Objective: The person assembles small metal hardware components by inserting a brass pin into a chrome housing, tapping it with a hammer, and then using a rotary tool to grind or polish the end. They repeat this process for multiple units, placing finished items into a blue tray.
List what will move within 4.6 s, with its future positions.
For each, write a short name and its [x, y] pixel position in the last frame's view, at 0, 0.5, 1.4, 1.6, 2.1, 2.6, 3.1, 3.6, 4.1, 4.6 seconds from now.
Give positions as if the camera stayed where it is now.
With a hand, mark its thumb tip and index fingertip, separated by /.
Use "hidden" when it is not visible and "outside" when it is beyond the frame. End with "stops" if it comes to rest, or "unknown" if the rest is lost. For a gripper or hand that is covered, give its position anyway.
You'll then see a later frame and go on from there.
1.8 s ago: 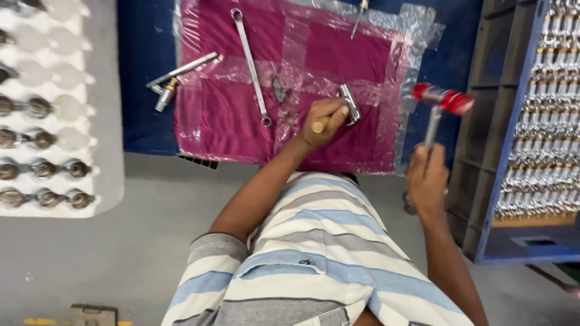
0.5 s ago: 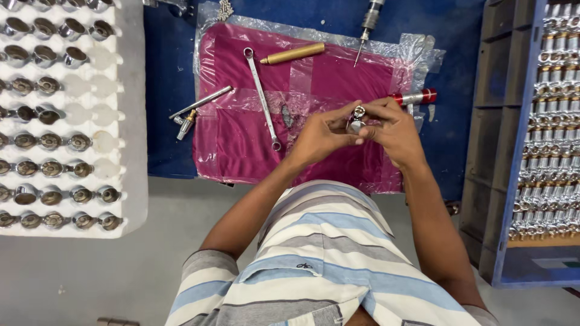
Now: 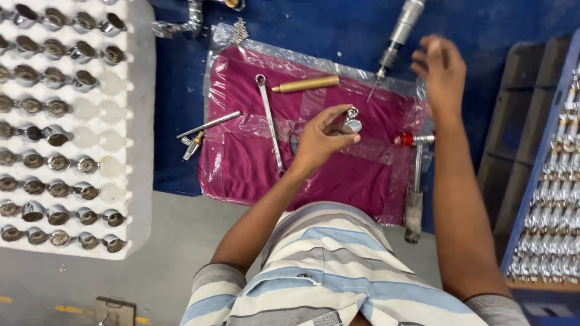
chrome tap handle: [353, 121] [337, 132] [366, 193] [372, 193] [378, 198] [379, 202] [339, 168] [318, 189] [341, 183] [371, 191]
chrome valve body with brass spindle: hidden hidden hidden hidden hidden hidden hidden [290, 192] [320, 171] [353, 174]
pneumatic rotary tool: [404, 25] [433, 39] [413, 295] [396, 287] [378, 286] [365, 274] [423, 283] [357, 147] [382, 257] [382, 257]
left hand: [355, 139]/[351, 108] [342, 149]/[335, 120] [364, 172]/[371, 184] [370, 170]/[376, 182] [375, 176]/[382, 188] [377, 180]/[383, 192] [332, 164]/[346, 166] [306, 197]/[297, 181] [325, 176]/[327, 165] [356, 184]/[359, 173]
right hand: [434, 40]/[428, 38] [446, 33]/[440, 21] [406, 255]/[411, 252] [394, 246]/[400, 243] [392, 246]/[398, 245] [388, 237]/[394, 239] [463, 250]/[447, 243] [371, 134]/[377, 113] [333, 192]/[343, 176] [369, 193]/[374, 174]

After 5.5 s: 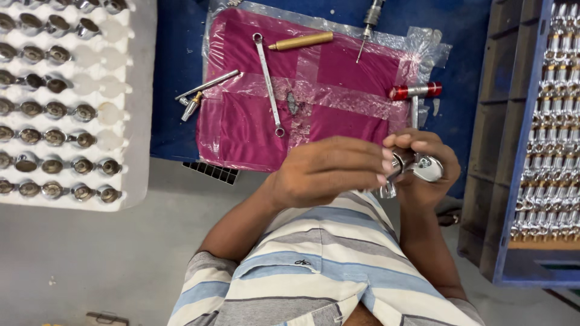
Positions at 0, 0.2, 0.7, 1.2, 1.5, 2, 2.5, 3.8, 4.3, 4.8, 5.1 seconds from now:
chrome tap handle: [424, 167] [433, 183] [445, 174] [436, 159] [435, 186] [442, 190] [389, 144] [364, 152] [351, 131] [348, 114] [354, 112]
chrome valve body with brass spindle: [391, 172] [402, 186] [435, 205] [421, 182] [391, 201] [399, 208] [361, 152] [335, 145] hidden hidden hidden
left hand: [374, 186]/[381, 178] [386, 208]/[396, 210] [387, 227]/[389, 223] [394, 205]/[404, 171] [384, 209]/[396, 187] [387, 209]/[405, 196] [353, 165]/[356, 145] [342, 154]/[339, 139] [353, 150]/[355, 104] [357, 131]/[351, 91] [362, 132]/[355, 92]
right hand: [398, 176]/[416, 144] [421, 181]/[428, 166] [446, 170]/[446, 166] [426, 180]/[438, 144] [412, 184]/[423, 168] [431, 189]/[432, 170] [369, 154]/[375, 127] [350, 163]/[358, 140] [339, 147]/[356, 122] [368, 146]/[378, 124] [371, 142]/[374, 123]

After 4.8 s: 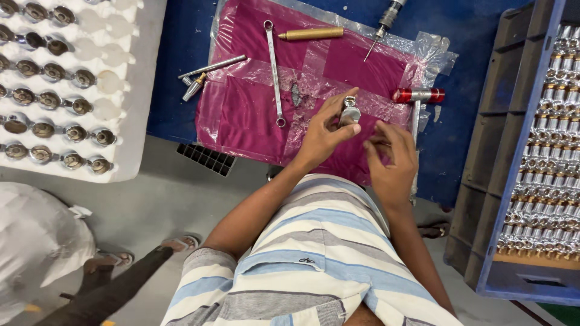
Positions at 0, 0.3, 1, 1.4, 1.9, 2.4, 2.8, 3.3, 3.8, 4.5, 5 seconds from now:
chrome tap handle: [350, 111] [356, 111] [295, 146] [310, 138] [355, 143] [362, 146] [361, 148] [365, 147] [320, 120] [372, 72] [345, 68]
chrome valve body with brass spindle: hidden hidden hidden hidden hidden hidden hidden hidden hidden [295, 95] [243, 185]
pneumatic rotary tool: [391, 13] [391, 13] outside [439, 35] [396, 149] [387, 119] [384, 119] [396, 133] [421, 12] outside outside
left hand: [358, 130]/[356, 90] [362, 131]/[359, 91] [289, 126]/[303, 136] [306, 116]/[320, 128] [354, 119]/[361, 137] [361, 123]/[369, 139] [363, 126]/[370, 143] [367, 124]/[373, 141] [323, 131]/[329, 124] [299, 106]/[299, 84] [255, 178]/[242, 173]
right hand: [367, 145]/[378, 124] [370, 142]/[375, 123] outside [472, 1]/[468, 0] [435, 152]/[451, 132] [412, 130]/[412, 122] [405, 129]/[410, 114] [423, 151]/[468, 107] outside [363, 85]/[368, 69] [339, 75]/[353, 46]

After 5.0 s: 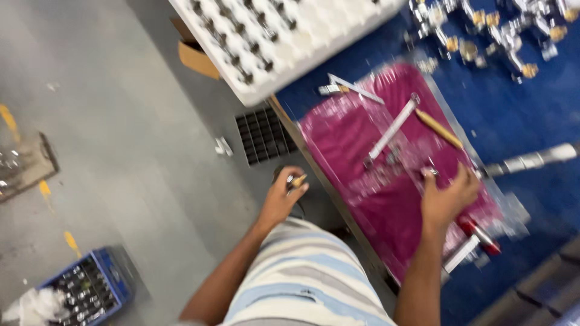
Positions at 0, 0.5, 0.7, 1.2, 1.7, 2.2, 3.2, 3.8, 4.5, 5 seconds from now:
chrome tap handle: [431, 172] [436, 158] stops
chrome valve body with brass spindle: [293, 182] [182, 52] [171, 52] [159, 30] [188, 43] [214, 46] [188, 51] hidden hidden hidden
white foam tray of chrome caps: [276, 18] outside outside outside outside outside outside outside outside outside
left hand: [306, 185]/[300, 173] [199, 60]/[181, 43] [168, 57]/[174, 38] [163, 44]/[164, 17] [197, 52]/[187, 33] [224, 53]/[211, 39] [195, 31]/[191, 49] [181, 23]/[192, 34] [187, 26]/[210, 27] [175, 4]/[199, 6]
right hand: [423, 173]/[452, 163] [320, 57]/[329, 53] [324, 56]/[330, 53] [323, 57]/[327, 55] [319, 54]/[310, 41] [327, 55]/[320, 48] [348, 33]/[347, 33] [344, 41]/[336, 39] [303, 66]/[291, 61] [286, 60]/[274, 63]

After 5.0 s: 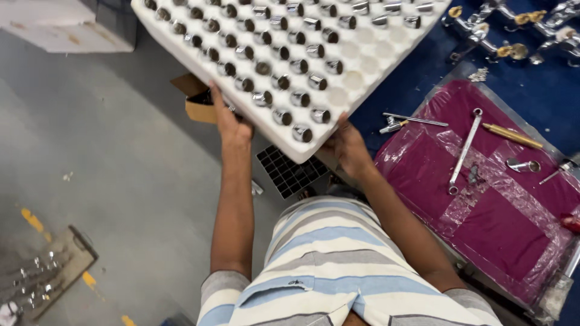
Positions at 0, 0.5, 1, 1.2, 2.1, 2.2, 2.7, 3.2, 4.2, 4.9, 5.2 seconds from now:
chrome valve body with brass spindle: hidden hidden hidden hidden hidden hidden hidden hidden outside [268, 123] [274, 121]
white foam tray of chrome caps: [290, 23] [273, 33] [281, 32] [279, 35] [285, 36] [275, 14] outside outside [485, 21] stops
left hand: [209, 85]/[225, 77] [186, 82]/[207, 73] [190, 93]/[207, 84] [188, 94]/[203, 88] [188, 81]/[206, 82] [167, 67]/[189, 69] outside outside outside [259, 122]/[264, 121] [264, 115]/[275, 118]
right hand: [344, 114]/[322, 114] [318, 127]/[312, 138] [373, 63]/[399, 61] [402, 33]/[416, 27] outside/[366, 5] outside [550, 31]/[523, 40] outside outside [391, 126]/[394, 119] [400, 128]/[401, 121]

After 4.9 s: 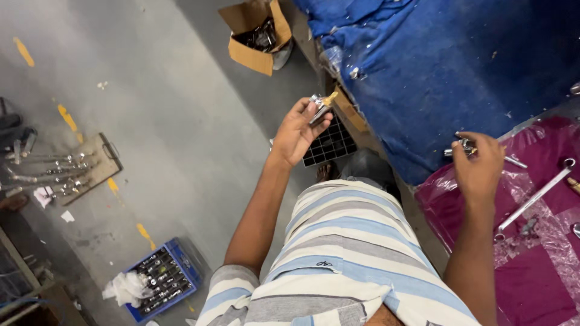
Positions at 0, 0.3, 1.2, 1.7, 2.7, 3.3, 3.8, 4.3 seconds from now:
chrome valve body with brass spindle: [321, 108] [328, 108] [359, 51] [351, 71] [360, 70] stops
steel ring spanner: [535, 198] [535, 198] [535, 198] [535, 198] [383, 127] [383, 109] [389, 107] [394, 103]
steel rod: [497, 154] [493, 150] [493, 142] [502, 146] stops
left hand: [311, 104]/[317, 104] [319, 100]/[330, 103] [372, 64]/[357, 57] [372, 51]/[364, 61] [373, 50]/[378, 57] [372, 54]/[376, 63] [367, 54]/[366, 72] [366, 55]/[365, 72]
right hand: [455, 145]/[462, 138] [463, 148]/[467, 140] [486, 143]/[488, 140] [579, 188]/outside [389, 139]/[386, 124] [396, 118]/[387, 106] [395, 116]/[394, 110] [397, 114]/[395, 98]

